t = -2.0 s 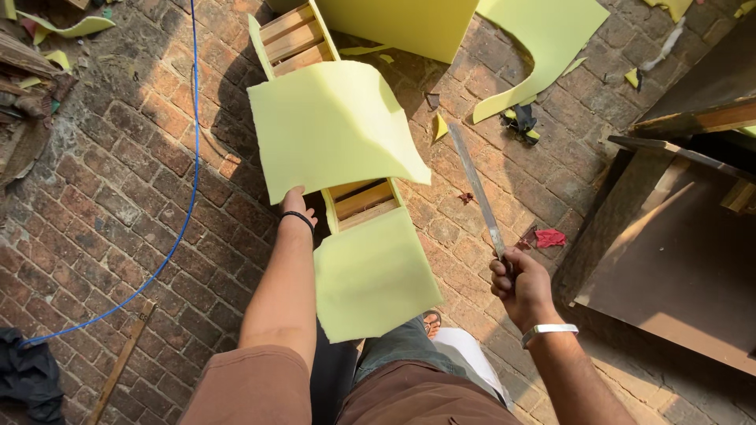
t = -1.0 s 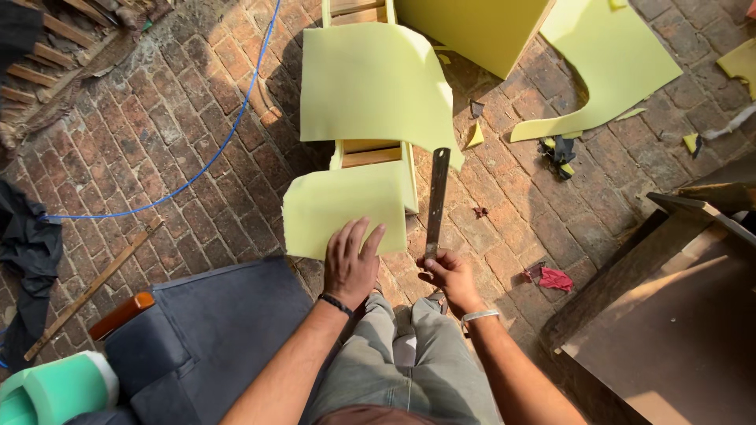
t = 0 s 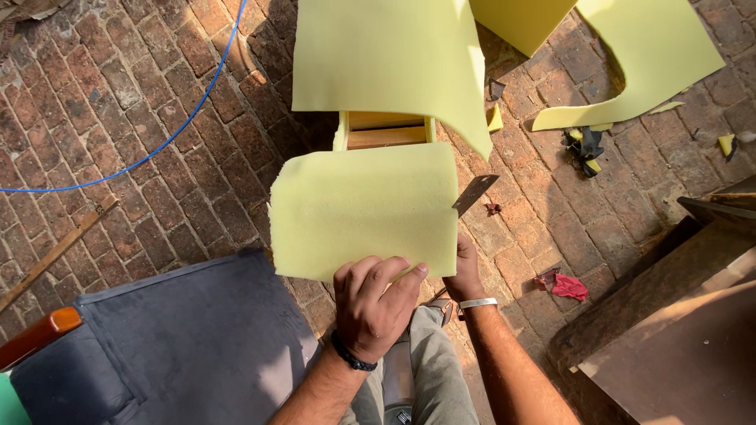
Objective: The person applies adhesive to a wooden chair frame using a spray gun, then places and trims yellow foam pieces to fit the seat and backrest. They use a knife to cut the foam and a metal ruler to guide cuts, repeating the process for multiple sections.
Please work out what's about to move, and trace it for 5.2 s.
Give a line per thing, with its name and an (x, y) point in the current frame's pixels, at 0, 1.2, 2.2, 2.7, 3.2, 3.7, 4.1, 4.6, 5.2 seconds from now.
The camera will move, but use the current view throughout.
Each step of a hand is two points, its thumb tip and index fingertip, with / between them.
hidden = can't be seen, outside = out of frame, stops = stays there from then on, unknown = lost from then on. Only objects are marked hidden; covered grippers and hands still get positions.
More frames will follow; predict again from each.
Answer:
long flat metal blade: (464, 202) (415, 196) (349, 184) (361, 264) (233, 233) (172, 219) (148, 211) (146, 173) (155, 161)
rectangular yellow foam strip: hidden (423, 245) (438, 249) (313, 219) (261, 195) (329, 243) stops
left hand: (413, 279)/(423, 265) (427, 283)/(437, 269) (403, 294)/(413, 287) (251, 225)/(243, 217) (186, 202)/(164, 184) (269, 197)/(270, 207) (270, 205)/(268, 211) (272, 203)/(270, 208) (276, 202)/(276, 206)
right hand: (434, 243)/(432, 237) (427, 249)/(418, 240) (405, 270)/(403, 263) (387, 298)/(394, 288) (275, 262)/(267, 248) (180, 268)/(172, 252) (153, 245)/(146, 236) (153, 191)/(152, 184) (164, 171)/(163, 164)

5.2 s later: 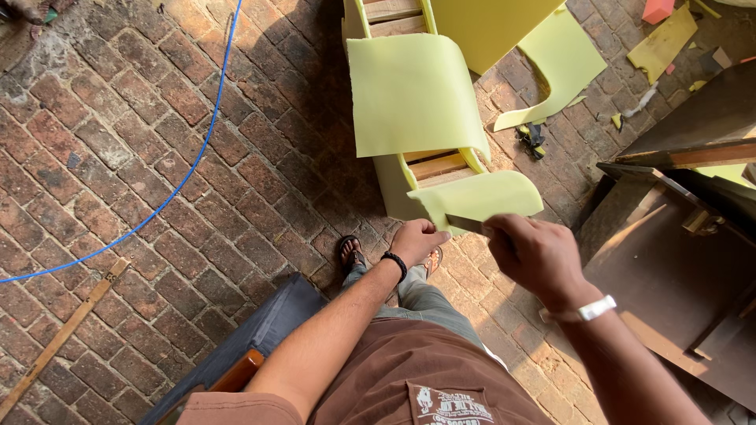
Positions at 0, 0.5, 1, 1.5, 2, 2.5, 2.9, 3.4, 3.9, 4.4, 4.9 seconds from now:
long flat metal blade: (468, 224) (569, 233) (473, 239) (485, 239) (515, 242) (503, 230) (498, 225) (499, 218) (490, 217) stops
small yellow foam scrap: hidden hidden hidden hidden hidden (525, 223) (527, 216) (522, 206) (506, 188) (500, 188) (491, 185)
left hand: (449, 235)/(439, 239) (447, 224)/(444, 203) (463, 224)/(464, 215) (474, 231)/(479, 221) (509, 228)/(514, 221) (507, 216)/(513, 208) (512, 214)/(516, 206) (510, 206)/(510, 199) (503, 193)/(495, 190) (493, 190)/(483, 189) (484, 184)/(472, 184)
right hand: (487, 230)/(487, 225) (609, 308)/(624, 292) (483, 291)/(485, 282) (480, 276)/(483, 267) (499, 275)/(500, 267) (494, 265)/(498, 257) (495, 265)/(500, 261) (498, 265)/(503, 262) (499, 272)/(502, 264) (503, 273)/(505, 265) (506, 271)/(506, 265)

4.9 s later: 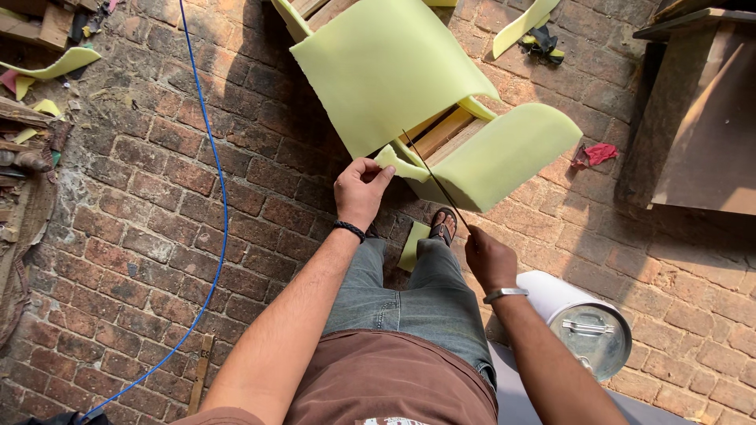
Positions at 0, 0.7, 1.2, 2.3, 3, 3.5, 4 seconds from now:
long flat metal blade: (437, 183) (463, 222) (446, 257) (345, 183) (240, 56) (278, 3) outside
large yellow foam sheet: (386, 68) (386, 68) (386, 68) (386, 68) (373, 55) (425, 57) outside
small yellow foam scrap: (399, 164) (384, 169) hidden (298, 174) hidden hidden hidden
left hand: (390, 168)/(381, 171) (376, 171)/(366, 174) (464, 176)/(450, 164) (318, 195)/(321, 188) (252, 114)/(264, 109) (271, 62)/(275, 73) outside
right hand: (470, 237)/(469, 230) (495, 266)/(494, 259) (474, 286)/(472, 280) (384, 226)/(381, 216) (392, 128)/(395, 129) (461, 104)/(462, 114) outside

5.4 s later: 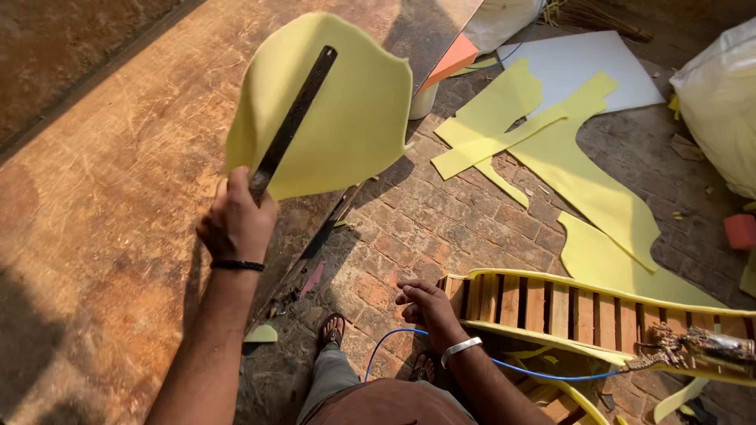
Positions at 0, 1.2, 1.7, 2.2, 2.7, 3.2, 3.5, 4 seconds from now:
long flat metal blade: (292, 122) (284, 170) hidden hidden hidden hidden hidden hidden
large yellow foam sheet: (321, 109) (307, 175) hidden hidden hidden hidden hidden hidden
glue spray gun with metal cup: (697, 346) (697, 346) (673, 333) (656, 323) (741, 315) outside outside outside
blue air hose: (502, 364) (502, 364) (502, 364) (564, 325) (591, 300) (591, 310) (590, 328) (590, 336)
left hand: (262, 192)/(247, 182) (359, 199)/(362, 179) (490, 272)/(492, 267) (492, 283)/(515, 269) (478, 280)/(501, 262) (491, 284)/(470, 276) (494, 291)/(474, 282) (498, 298)/(477, 289)
right hand: (409, 288)/(401, 284) (493, 309)/(489, 306) (573, 347)/(590, 362) (572, 320)/(569, 331) (604, 316)/(609, 313) (721, 371)/(722, 371) (693, 379)/(687, 381) (688, 382)/(683, 383)

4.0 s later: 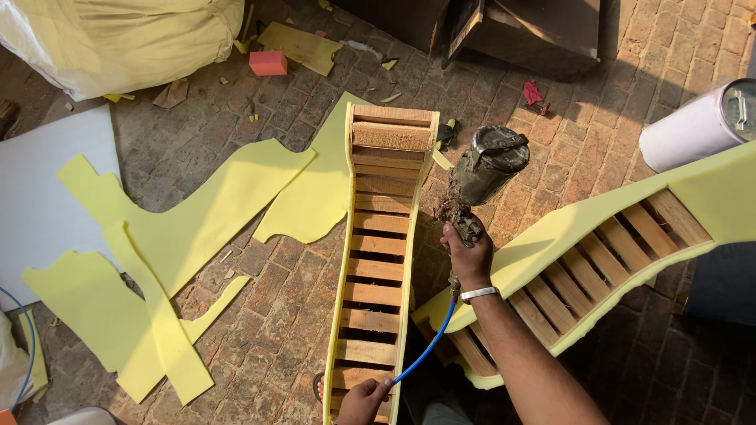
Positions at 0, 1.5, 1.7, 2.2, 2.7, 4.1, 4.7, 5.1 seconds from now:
glue spray gun with metal cup: (474, 189) (498, 142) (490, 154) (459, 185) (416, 184) (419, 124) (477, 130) (465, 149)
blue air hose: (430, 347) (425, 315) (429, 326) (427, 342) (411, 346) (411, 307) (435, 309) (429, 322)
left hand: (390, 378)/(384, 402) (388, 358)/(386, 380) (389, 363)/(386, 383) (379, 380)/(374, 396) (365, 388)/(360, 409) (363, 364)/(366, 381) (384, 360)/(382, 379) (370, 361)/(367, 378)
right hand: (448, 226)/(449, 227) (458, 187)/(460, 187) (455, 199)/(454, 201) (437, 225)/(440, 225) (404, 226)/(407, 226) (399, 178)/(400, 181) (451, 180)/(450, 184) (443, 197)/(440, 203)

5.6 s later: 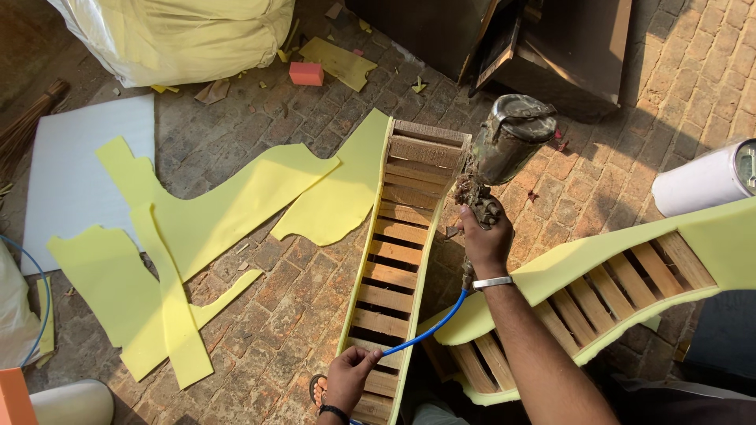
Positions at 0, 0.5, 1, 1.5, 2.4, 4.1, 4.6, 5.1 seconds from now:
glue spray gun with metal cup: (494, 164) (484, 177) (493, 187) (489, 193) (386, 237) (679, 237) (664, 244) (652, 242)
blue air hose: (431, 331) (434, 342) (438, 345) (440, 352) (422, 380) (568, 370) stops
left hand: (379, 351)/(372, 366) (379, 358)/(373, 367) (380, 362)/(372, 370) (385, 370)/(378, 376) outside outside outside outside
right hand: (466, 208)/(469, 209) (458, 222)/(456, 225) (464, 229)/(462, 232) (463, 233)/(462, 236) (378, 289)/(377, 269) (650, 261)/(658, 259) (649, 269)/(654, 268) (642, 265)/(666, 261)

